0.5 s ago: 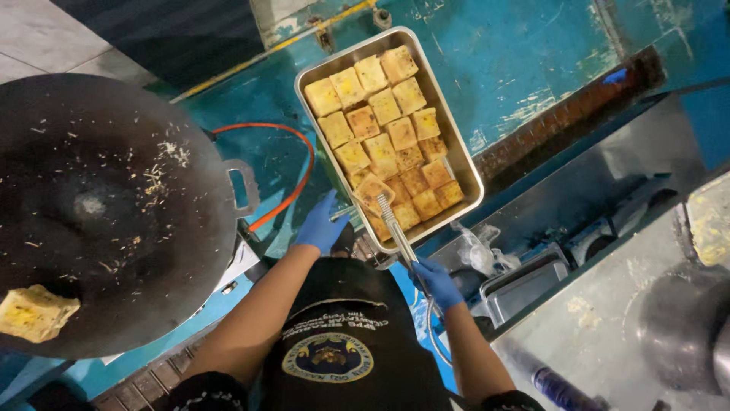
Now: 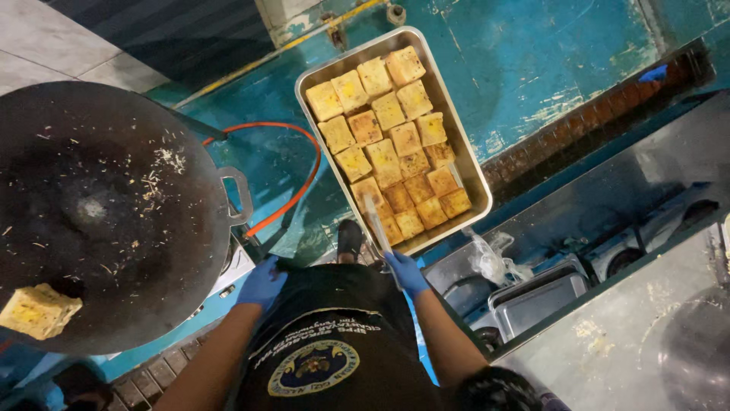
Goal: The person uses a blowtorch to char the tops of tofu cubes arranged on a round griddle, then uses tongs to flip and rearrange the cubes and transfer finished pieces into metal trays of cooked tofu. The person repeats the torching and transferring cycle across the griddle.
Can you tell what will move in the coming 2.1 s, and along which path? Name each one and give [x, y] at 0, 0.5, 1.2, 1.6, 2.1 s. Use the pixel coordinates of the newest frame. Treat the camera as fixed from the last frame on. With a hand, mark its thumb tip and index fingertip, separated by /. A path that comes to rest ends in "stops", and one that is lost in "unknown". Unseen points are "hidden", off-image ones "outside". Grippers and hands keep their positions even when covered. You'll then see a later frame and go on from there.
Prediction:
metal tongs: [379, 229] [379, 222] [179, 268] [124, 289] [90, 300]
yellow tofu piece: [39, 311] [39, 311] [39, 311] [26, 304] [27, 299]
left hand: [288, 273]/[279, 255] [298, 272]/[287, 253] [103, 294]/[104, 289] [20, 310]/outside [22, 298]/outside
right hand: [381, 246]/[376, 247] [381, 233]/[379, 251] [221, 278]/[234, 285] [147, 298]/[167, 292] [113, 313]/[135, 313]

